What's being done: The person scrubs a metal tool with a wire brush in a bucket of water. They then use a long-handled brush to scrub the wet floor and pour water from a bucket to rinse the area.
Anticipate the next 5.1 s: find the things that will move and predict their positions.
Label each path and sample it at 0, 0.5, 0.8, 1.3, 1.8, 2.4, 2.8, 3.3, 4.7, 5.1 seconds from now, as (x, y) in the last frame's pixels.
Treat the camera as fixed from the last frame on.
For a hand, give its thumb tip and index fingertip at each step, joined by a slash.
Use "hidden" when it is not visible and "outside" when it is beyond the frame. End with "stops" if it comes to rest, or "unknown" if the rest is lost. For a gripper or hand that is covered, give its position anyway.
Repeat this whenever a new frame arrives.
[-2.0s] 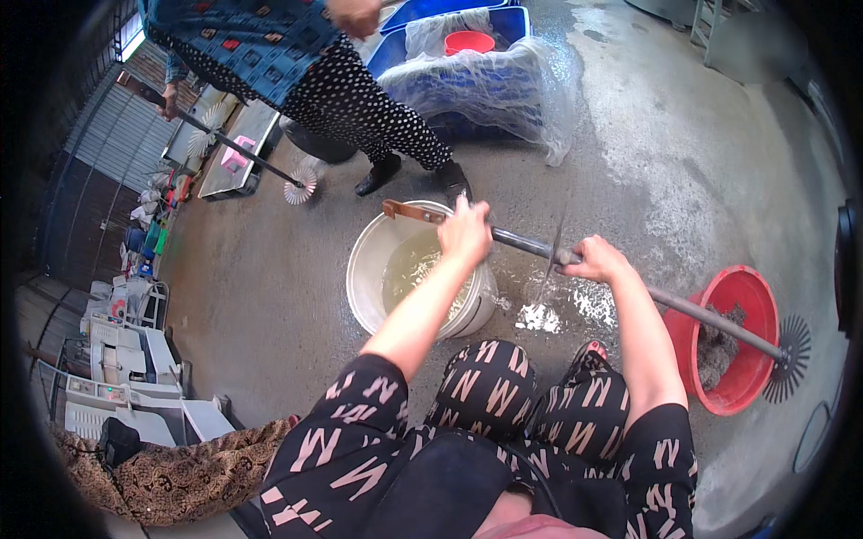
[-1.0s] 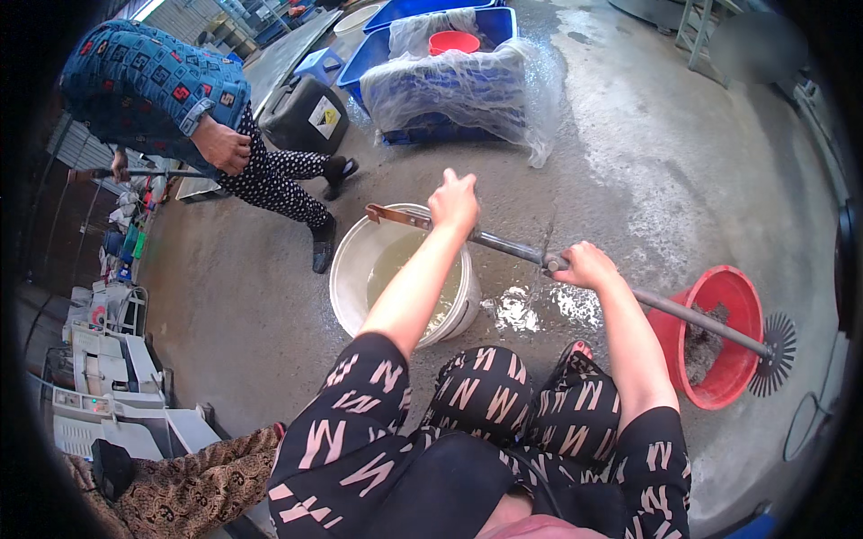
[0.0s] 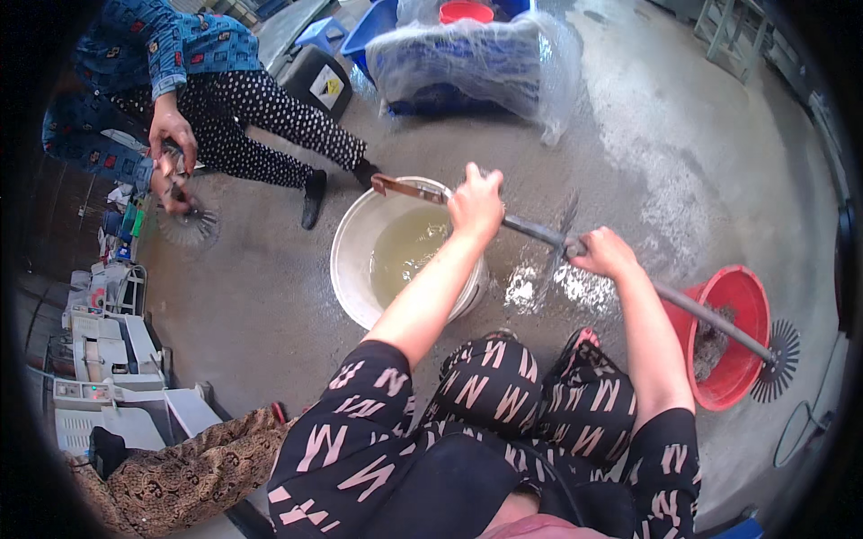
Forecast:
metal rod with spiked discs and copper hook: (569, 245) (568, 246) (564, 242) (568, 244) (569, 244) (568, 244) (569, 246) (567, 244) (587, 264) (589, 267)
steel wool scrubber: hidden hidden hidden (465, 227) (428, 226) (434, 231) (472, 213) (455, 212) (393, 245) (412, 206)
left hand: (491, 193)/(496, 181) (481, 191)/(486, 185) (465, 154)/(468, 152) (506, 193)/(512, 185) (434, 212)/(427, 200) (445, 234)/(434, 208) (480, 215)/(482, 200) (455, 222)/(469, 210) (401, 226)/(388, 213) (420, 199)/(405, 188)
right hand: (570, 259)/(580, 250) (570, 263)/(580, 255) (568, 258)/(578, 250) (574, 258)/(585, 251) (575, 258)/(585, 251) (573, 260)/(583, 253) (573, 259)/(584, 249) (572, 259)/(583, 252) (590, 280)/(603, 277) (590, 281)/(603, 275)

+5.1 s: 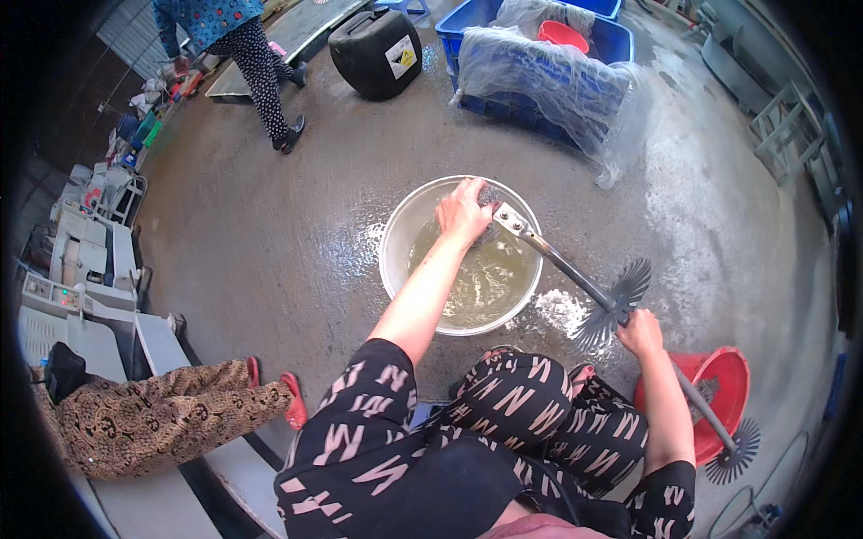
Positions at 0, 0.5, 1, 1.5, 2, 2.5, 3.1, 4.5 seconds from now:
metal rod with spiked discs and copper hook: (620, 313) (617, 308) (612, 304) (616, 307) (613, 304) (618, 309) (624, 311) (634, 340)
steel wool scrubber: (484, 205) (467, 197) (466, 197) (479, 213) (461, 196) (461, 213) (467, 206) (436, 265)
left hand: (494, 202)/(483, 185) (478, 180)/(464, 170) (470, 171)/(456, 161) (486, 186)/(474, 171) (468, 167)/(455, 157) (463, 179)/(449, 171) (482, 202)/(482, 166) (447, 252)/(428, 224)
right hand: (618, 325)/(630, 324) (618, 325)/(628, 323) (615, 320)/(624, 319) (619, 322)/(628, 321) (615, 319)/(624, 318) (620, 323)/(629, 324) (623, 326)/(630, 320) (625, 360)/(633, 349)

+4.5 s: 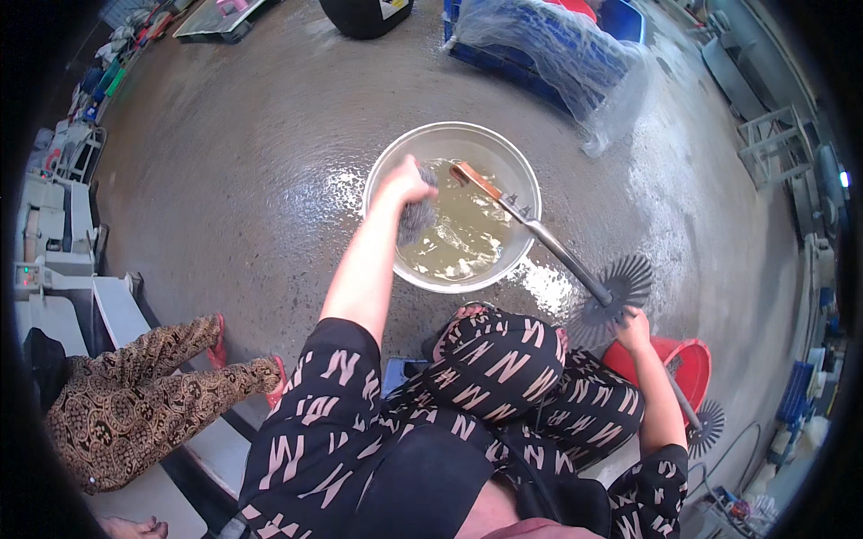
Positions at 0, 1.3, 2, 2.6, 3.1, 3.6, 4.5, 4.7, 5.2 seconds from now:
metal rod with spiked discs and copper hook: (615, 307) (621, 300) (619, 294) (614, 283) stops
steel wool scrubber: (418, 209) (457, 184) (454, 203) (497, 171) (505, 179) (446, 237) (498, 199) (515, 182) (506, 171)
left hand: (433, 196)/(413, 166) (463, 160)/(447, 148) (460, 204)/(450, 181) (502, 153)/(498, 130) (503, 176)/(503, 155) (444, 247)/(452, 226) (500, 207)/(497, 195) (521, 182)/(518, 168) (516, 179)/(517, 165)
right hand: (606, 326)/(614, 316) (615, 311)/(613, 303) (614, 306)/(627, 298) (611, 293)/(626, 292) (610, 298)/(624, 294) (609, 301)/(623, 293) (607, 299)/(619, 295) (606, 299)/(618, 296) (602, 302)/(618, 303)

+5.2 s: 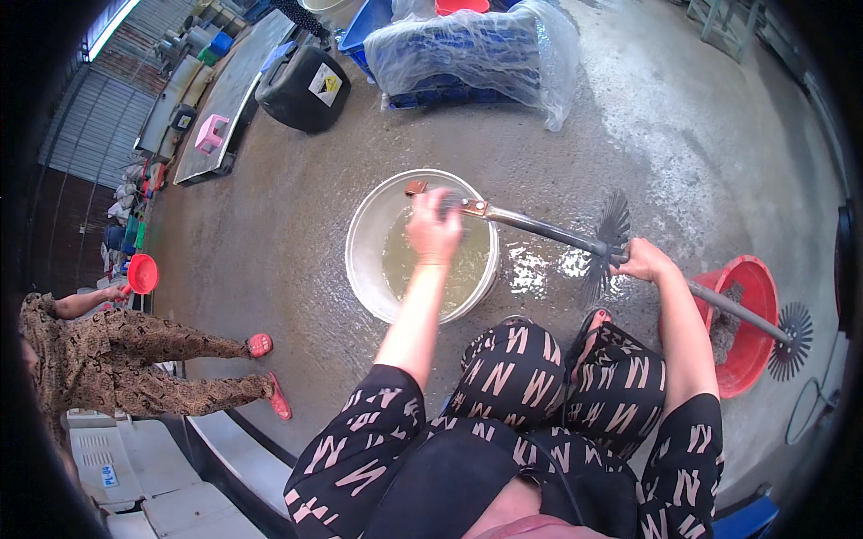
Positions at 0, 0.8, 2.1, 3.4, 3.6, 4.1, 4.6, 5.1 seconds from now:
steel wool scrubber: (448, 205) (431, 205) hidden (422, 215) (478, 216) (463, 226) (468, 213) (473, 199)
left hand: (461, 207)/(454, 194) (451, 205)/(444, 193) (422, 266)/(421, 249) (420, 193)/(412, 184) (471, 208)/(464, 199) (454, 210)/(447, 201) (443, 288)/(444, 273) (487, 206)/(476, 188)
right hand: (608, 274)/(629, 265) (608, 272)/(623, 262) (619, 266)/(626, 252) (616, 270)/(624, 255) (616, 268)/(624, 254) (616, 265)/(623, 254) (621, 258)/(625, 255) (620, 254)/(620, 255)

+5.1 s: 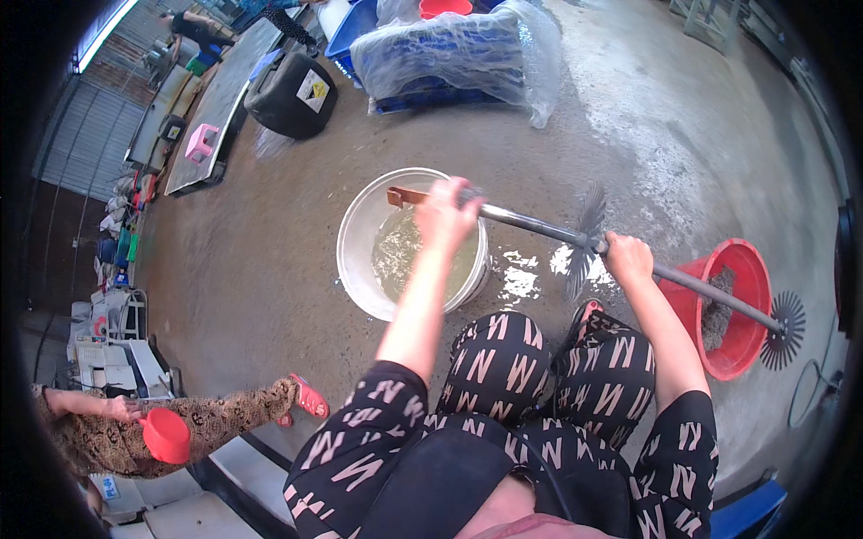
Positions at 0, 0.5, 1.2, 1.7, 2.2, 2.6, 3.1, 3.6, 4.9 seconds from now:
steel wool scrubber: (467, 199) (577, 236) (436, 194) (387, 228) (420, 238) (398, 184) (433, 189) (439, 191) (403, 198)
left hand: (481, 206)/(470, 189) (558, 229)/(556, 211) (452, 198)/(442, 182) (395, 212)/(380, 207) (432, 223)/(423, 207) (422, 186)/(412, 174) (440, 185)/(429, 177) (430, 182)/(421, 173) (409, 180)/(396, 176)
right hand: (613, 248)/(613, 249) (616, 249)/(616, 247) (616, 249)/(616, 249) (603, 256)/(614, 242) (613, 234)/(625, 246) (611, 231)/(622, 243) (612, 230)/(621, 242) (607, 230)/(621, 248) (613, 221)/(623, 234)

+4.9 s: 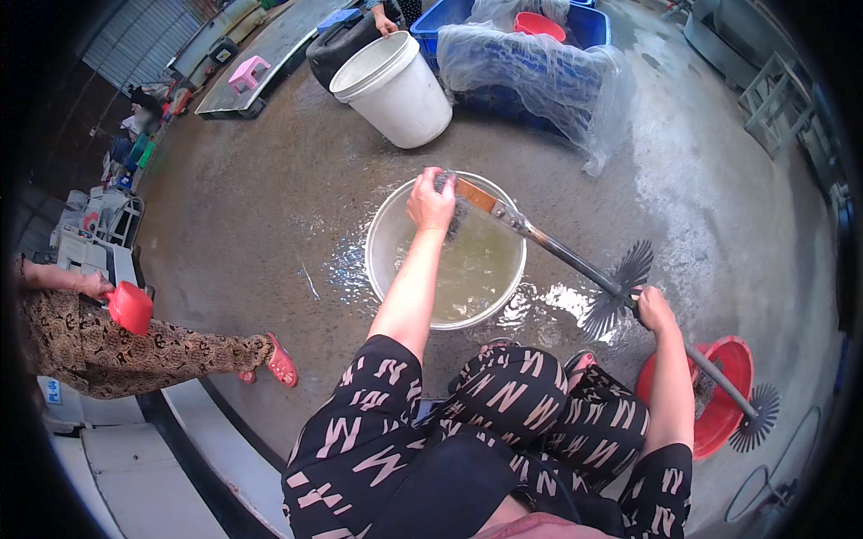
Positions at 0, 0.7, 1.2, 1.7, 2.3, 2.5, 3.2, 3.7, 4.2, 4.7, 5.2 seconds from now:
steel wool scrubber: (450, 199) (447, 197) (457, 207) (466, 209) (461, 200) (464, 220) (459, 202) stops

